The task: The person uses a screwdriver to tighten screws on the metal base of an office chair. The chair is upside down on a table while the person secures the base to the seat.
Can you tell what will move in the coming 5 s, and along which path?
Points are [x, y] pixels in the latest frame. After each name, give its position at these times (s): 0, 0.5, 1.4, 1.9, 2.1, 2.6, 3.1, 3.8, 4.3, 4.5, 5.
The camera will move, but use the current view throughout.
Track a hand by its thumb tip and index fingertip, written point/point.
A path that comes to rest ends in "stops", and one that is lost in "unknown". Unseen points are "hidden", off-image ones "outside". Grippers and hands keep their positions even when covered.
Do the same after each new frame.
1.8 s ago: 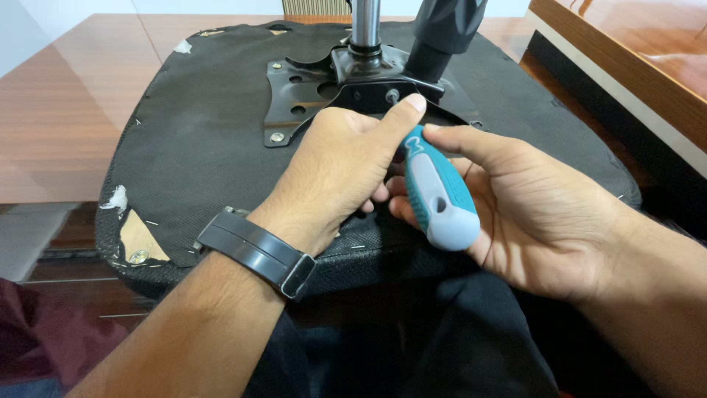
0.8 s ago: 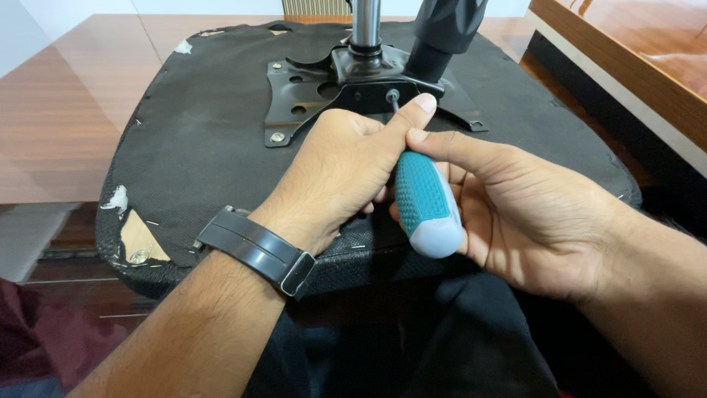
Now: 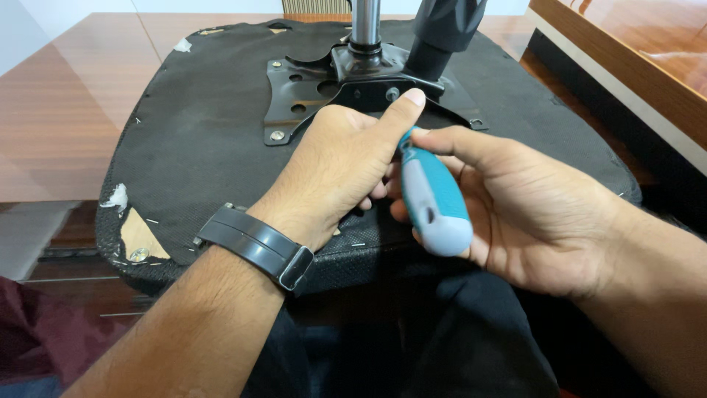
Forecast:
teal and gray screwdriver: [428, 187] [430, 194] [431, 196] [426, 196] [427, 195] [434, 197] [438, 198] [432, 193] [428, 191] [430, 193] [442, 192]
left hand: [415, 96]/[403, 172] [420, 103]/[412, 176] [416, 109]/[408, 174] [410, 111]/[401, 171] [408, 109]/[405, 170] [410, 109]/[409, 170] [415, 114]/[413, 170] [408, 111]/[404, 168] [407, 111]/[406, 164] [409, 111]/[407, 162] [415, 110]/[407, 174]

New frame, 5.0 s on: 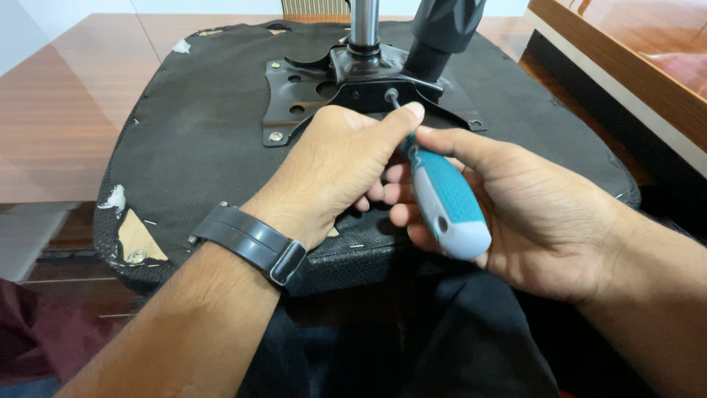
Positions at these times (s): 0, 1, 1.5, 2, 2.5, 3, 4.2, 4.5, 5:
teal and gray screwdriver: [440, 191] [435, 194] [435, 190] [432, 189] [422, 183] [443, 193] [437, 202] [424, 207] [417, 207]
right hand: [419, 126]/[389, 181] [412, 132]/[388, 174] [423, 132]/[404, 178] [425, 130]/[409, 179] [423, 125]/[398, 173] [419, 127]/[393, 166] [430, 142]/[392, 185] [407, 145]/[384, 181] [421, 146]/[381, 189]

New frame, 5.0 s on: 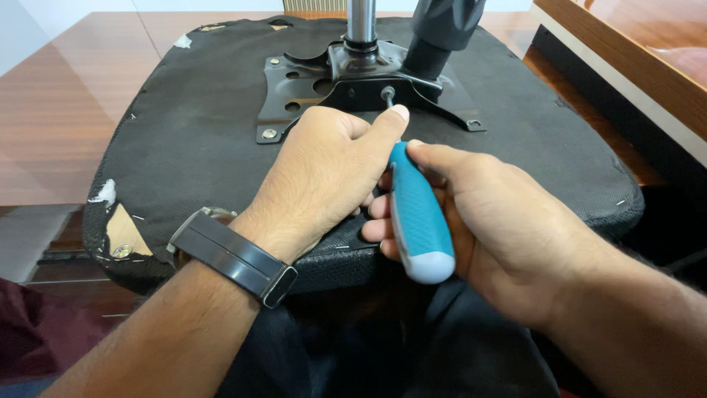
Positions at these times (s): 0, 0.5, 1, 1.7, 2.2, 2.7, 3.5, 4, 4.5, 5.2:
teal and gray screwdriver: [415, 208] [415, 199] [430, 154] [383, 139] [380, 141] [387, 159] [370, 153] [381, 161] [381, 159] [379, 171]
left hand: [400, 111]/[392, 173] [395, 103]/[394, 169] [390, 85]/[396, 169] [371, 66]/[384, 152] [375, 88]/[401, 143] [386, 94]/[395, 160] [368, 75]/[401, 133] [379, 89]/[396, 150] [382, 81]/[390, 154] [384, 92]/[388, 159]
right hand: [420, 145]/[378, 190] [403, 133]/[375, 172] [415, 101]/[395, 145] [390, 84]/[381, 144] [407, 88]/[378, 160] [403, 103]/[377, 161] [396, 108]/[387, 157] [388, 96]/[373, 160] [390, 96]/[374, 165] [386, 110]/[362, 165]

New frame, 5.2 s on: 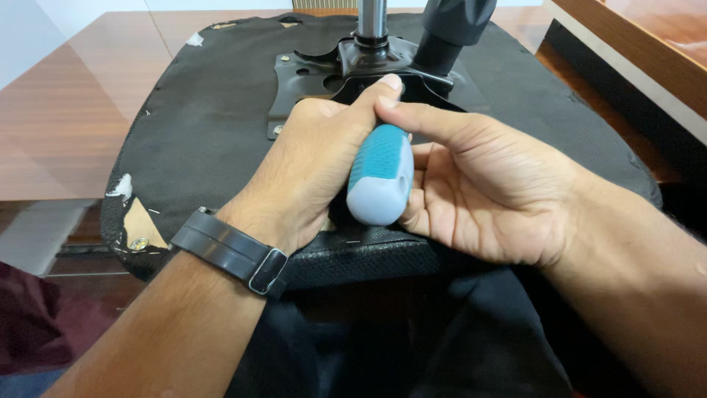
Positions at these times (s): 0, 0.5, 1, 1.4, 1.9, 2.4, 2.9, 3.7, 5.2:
teal and gray screwdriver: [382, 164] [377, 159] [373, 165] [372, 163] [370, 169] [368, 172] [367, 168] [370, 176] [368, 175]
left hand: [387, 83]/[392, 152] [381, 78]/[393, 139] [385, 86]/[398, 143] [380, 79]/[399, 133] [389, 89]/[392, 148] [385, 88]/[388, 147] [380, 93]/[397, 142] [389, 91]/[384, 152] [382, 91]/[380, 154]
right hand: [388, 101]/[364, 158] [390, 96]/[371, 158] [404, 108]/[389, 153] [399, 108]/[386, 152] [383, 107]/[373, 161] [384, 109]/[372, 163] [383, 104]/[368, 160] [398, 125]/[375, 165] [383, 124]/[367, 168]

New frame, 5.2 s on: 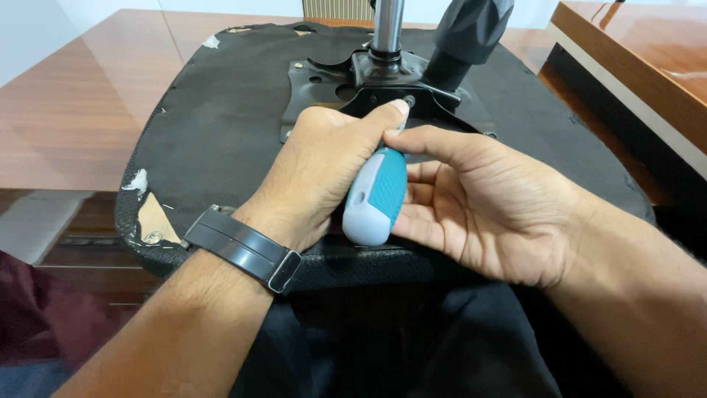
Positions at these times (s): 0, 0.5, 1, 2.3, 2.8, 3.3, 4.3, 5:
teal and gray screwdriver: [379, 184] [385, 188] [373, 186] [372, 187] [382, 195] [396, 186] [443, 203] [448, 196]
left hand: [397, 105]/[392, 164] [392, 102]/[389, 164] [397, 114]/[391, 161] [397, 113]/[390, 162] [394, 111]/[387, 167] [409, 114]/[392, 166] [428, 124]/[420, 181] [432, 124]/[422, 179]
right hand: [397, 136]/[378, 177] [402, 140]/[382, 166] [389, 131]/[378, 172] [397, 137]/[381, 171] [406, 143]/[389, 162] [411, 134]/[392, 162] [453, 156]/[413, 185] [453, 143]/[413, 187]

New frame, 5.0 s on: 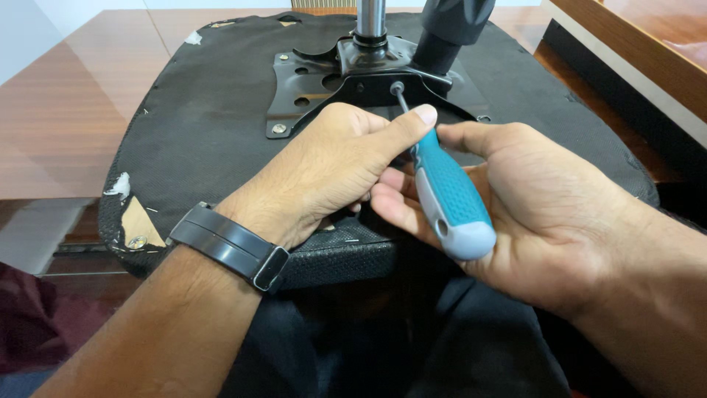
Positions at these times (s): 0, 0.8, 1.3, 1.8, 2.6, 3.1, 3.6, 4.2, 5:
teal and gray screwdriver: [445, 186] [447, 175] [450, 177] [452, 180] [401, 175] [413, 180] [404, 185] [420, 180] [410, 161]
left hand: [425, 110]/[417, 169] [423, 103]/[407, 175] [425, 107]/[407, 179] [433, 102]/[419, 176] [410, 88]/[408, 173] [414, 93]/[386, 179] [418, 99]/[409, 176] [407, 88]/[395, 176] [410, 85]/[397, 172]
right hand: [447, 130]/[408, 177] [444, 114]/[415, 171] [435, 100]/[401, 149] [434, 104]/[402, 154] [414, 126]/[392, 164] [420, 126]/[376, 163] [399, 127]/[385, 170] [420, 125]/[386, 169] [425, 117]/[392, 166]

